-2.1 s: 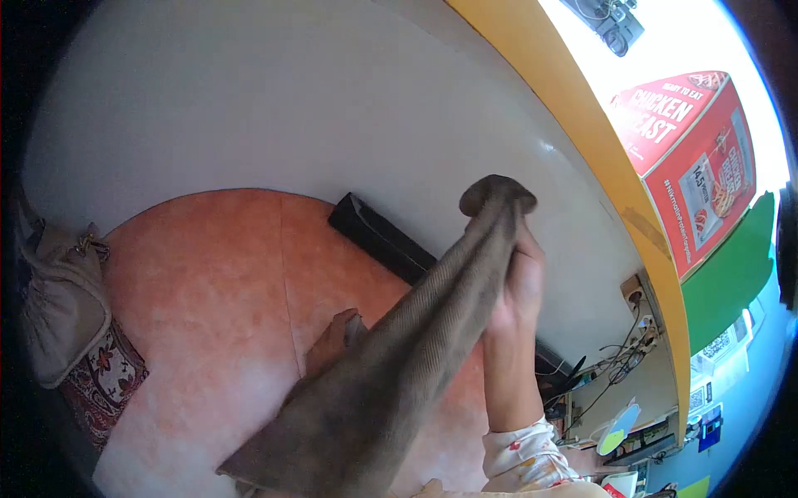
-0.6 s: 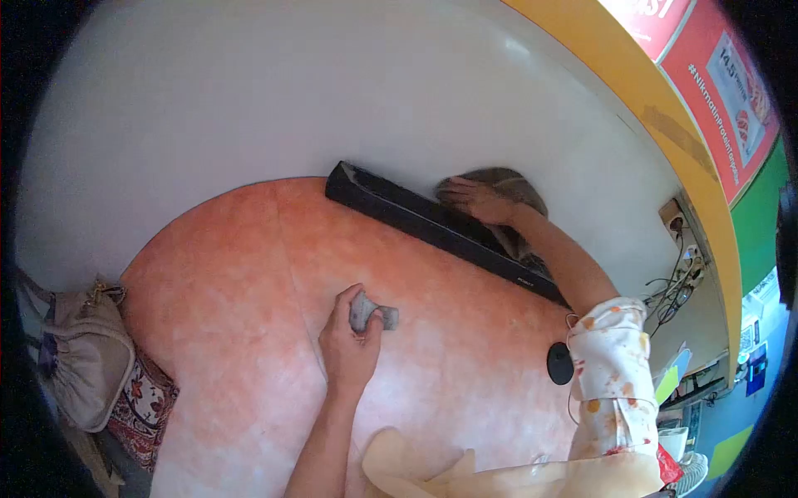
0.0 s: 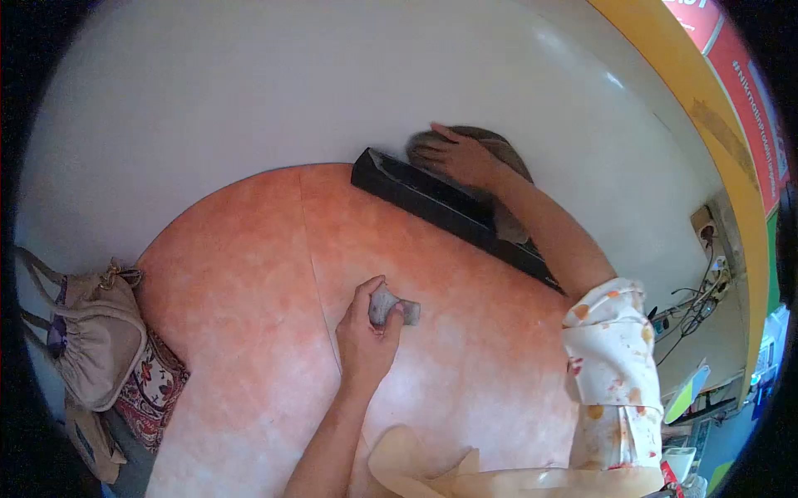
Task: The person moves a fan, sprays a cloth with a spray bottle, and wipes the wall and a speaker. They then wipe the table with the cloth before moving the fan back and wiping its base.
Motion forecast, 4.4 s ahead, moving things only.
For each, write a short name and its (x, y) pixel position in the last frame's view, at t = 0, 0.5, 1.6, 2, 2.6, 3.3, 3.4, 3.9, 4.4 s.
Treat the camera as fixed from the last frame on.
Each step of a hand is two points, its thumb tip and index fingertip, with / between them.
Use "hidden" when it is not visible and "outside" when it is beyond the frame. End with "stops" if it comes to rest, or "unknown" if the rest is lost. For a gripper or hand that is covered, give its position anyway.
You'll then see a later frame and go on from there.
olive-brown cloth: (484, 159) (530, 140) (416, 146) (199, 92) (231, 243) (291, 176) (282, 178) (469, 118) (603, 155)
left hand: (397, 307)/(381, 281) (396, 308)/(379, 280) (395, 306)/(379, 279) (397, 308)/(379, 280) (399, 308)/(378, 281) (365, 299)/(377, 289) (397, 307)/(382, 282) stops
right hand: (443, 166)/(421, 159) (489, 86)/(483, 47) (402, 123)/(370, 106) (200, 93)/(147, 50) (288, 174)/(295, 167) (309, 172)/(325, 144) (320, 157)/(325, 129) (485, 126)/(468, 95) (616, 135)/(641, 126)

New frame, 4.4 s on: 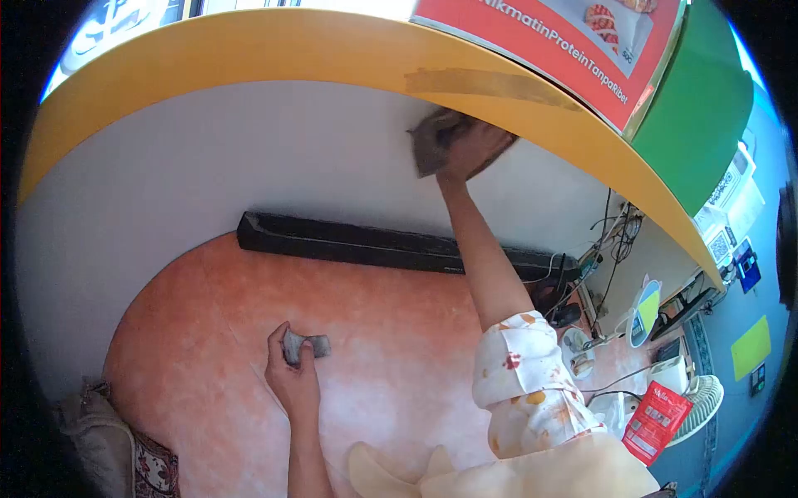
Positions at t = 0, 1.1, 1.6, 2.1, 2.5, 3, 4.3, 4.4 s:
olive-brown cloth: (446, 139) (483, 165) (499, 188) (401, 149) (430, 204) (472, 211) (350, 330) (350, 333)
small worn gray sponge: (305, 346) (304, 347) (303, 346) (303, 347) (303, 347) (301, 348) (265, 347) (265, 347)
left hand: (304, 346)/(287, 327) (304, 347)/(287, 327) (302, 345)/(287, 325) (303, 345)/(287, 325) (303, 346)/(285, 327) (300, 346)/(282, 326) (274, 343)/(242, 329) (275, 342)/(243, 329)
right hand: (455, 115)/(479, 95) (502, 162)/(531, 164) (488, 171)/(500, 176) (368, 155)/(362, 128) (405, 230)/(402, 228) (448, 231)/(446, 228) (333, 349)/(331, 318) (332, 348)/(330, 318)

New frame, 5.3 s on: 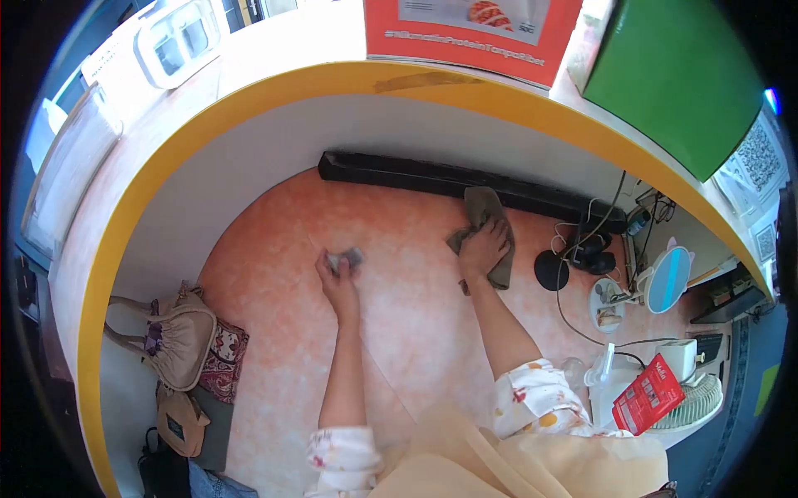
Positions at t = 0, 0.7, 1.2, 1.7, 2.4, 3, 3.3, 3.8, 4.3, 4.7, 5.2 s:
olive-brown cloth: (486, 234) (302, 209) (329, 339) (409, 476) (428, 475) (428, 475) (430, 474) (409, 471) stops
small worn gray sponge: (343, 260) (281, 390) (275, 383) outside outside outside (507, 444) stops
clear spray bottle: (583, 372) (583, 372) (583, 372) (583, 372) (583, 372) (583, 372) (583, 372) (571, 376) (545, 375) (505, 358) (456, 438)
left hand: (343, 261)/(325, 249) (272, 384)/(250, 375) (267, 388)/(239, 381) outside outside outside outside/(416, 494) outside/(409, 490) stops
right hand: (472, 230)/(489, 221) (282, 215)/(284, 202) (323, 346)/(310, 336) (406, 476)/(386, 472) outside outside (509, 473)/(522, 453) (571, 379)/(601, 351) (553, 334)/(547, 337) (500, 309)/(499, 321) (428, 424)/(431, 416)

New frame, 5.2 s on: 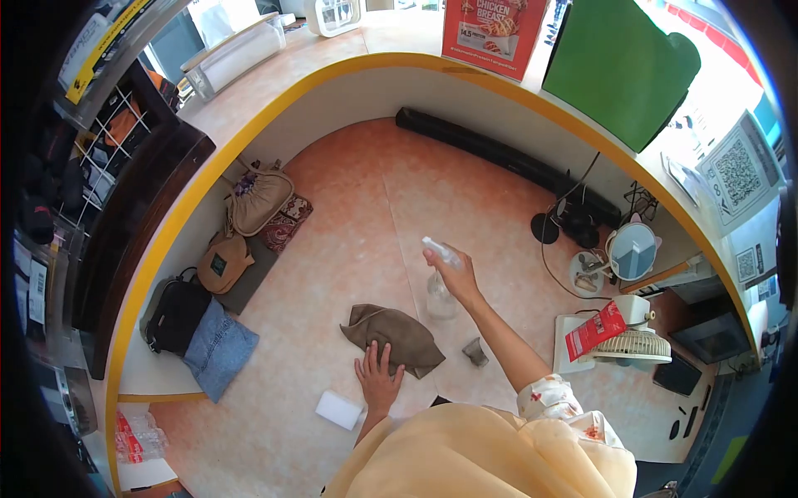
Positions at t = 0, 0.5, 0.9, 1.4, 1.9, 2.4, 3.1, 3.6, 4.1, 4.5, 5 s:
olive-brown cloth: (393, 337) (393, 337) (393, 337) (393, 339) (417, 311) (472, 283) (471, 210) (421, 190) (408, 161) (477, 183) (489, 181)
clear spray bottle: (440, 286) (510, 322) (530, 313) (535, 310) stops
right hand: (426, 250)/(428, 260) (506, 286)/(510, 293) (537, 290)/(547, 294) (464, 370)/(476, 352) (440, 304)/(448, 295) (493, 219)/(512, 207) (464, 172)/(490, 167) (396, 152)/(408, 139) (398, 128)/(398, 122) (506, 170)/(516, 159) (507, 154)/(512, 151)

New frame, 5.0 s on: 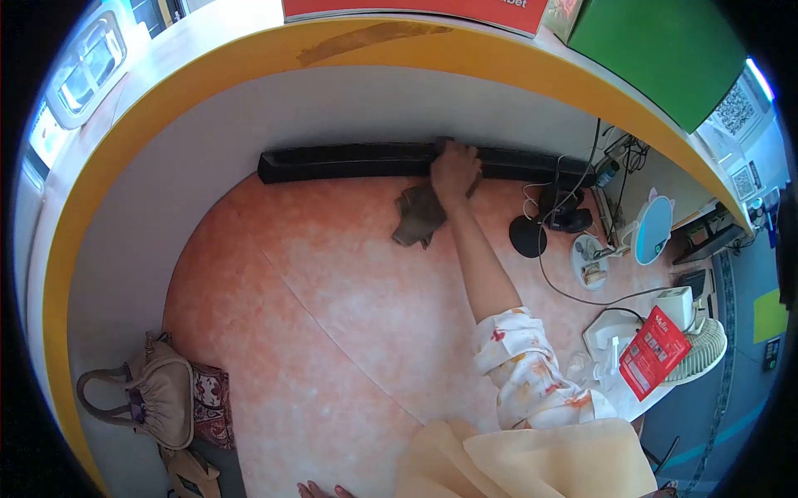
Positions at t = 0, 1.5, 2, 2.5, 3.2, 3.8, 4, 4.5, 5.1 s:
olive-brown cloth: (428, 203) (303, 214) (238, 276) (337, 388) (448, 441) (453, 293) (420, 269) (355, 395) outside
left hand: (337, 486)/(309, 483) (329, 486)/(301, 482) (339, 489)/(311, 485) (338, 492)/(311, 488) outside outside outside outside outside
right hand: (443, 158)/(449, 149) (233, 216)/(232, 202) (215, 331)/(200, 327) (323, 436)/(299, 428) (467, 419)/(463, 394) (472, 238)/(493, 217) (421, 208)/(424, 188) (309, 376)/(283, 364) (444, 483)/(425, 487)

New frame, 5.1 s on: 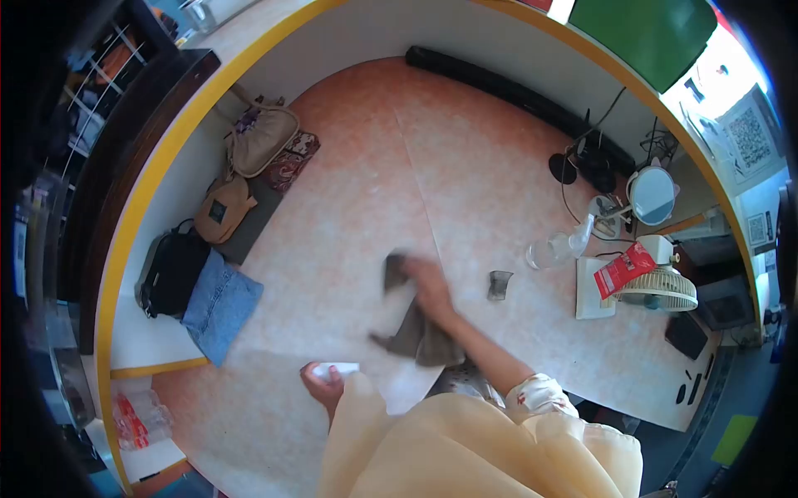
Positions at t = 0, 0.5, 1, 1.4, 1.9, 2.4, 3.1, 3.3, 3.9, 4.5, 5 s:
olive-brown cloth: (418, 317) (383, 235) (351, 350) (397, 415) (359, 368) (384, 466) (437, 247) (424, 257) (388, 405) (468, 238) (502, 168)
white rectangular sponge: (335, 370) (302, 410) (302, 411) (308, 441) (320, 481) (320, 479) (325, 408) (324, 408) (324, 411) (339, 336) (343, 321)
left hand: (331, 366)/(315, 363) (285, 405)/(278, 402) (286, 406)/(280, 405) (291, 439)/(285, 440) (302, 489)/(301, 488) (304, 487)/(303, 488) (308, 404)/(301, 403) (306, 403)/(301, 401) (307, 405)/(301, 403) (323, 324)/(315, 322) (329, 305)/(323, 304)
right hand: (421, 281)/(407, 268) (358, 199)/(363, 178) (330, 356)/(307, 350) (399, 398)/(381, 402) (330, 355)/(312, 342) (389, 457)/(379, 458) (424, 222)/(437, 190) (415, 261)/(421, 231) (403, 404)/(392, 395) (452, 217)/(463, 191) (515, 149)/(532, 143)

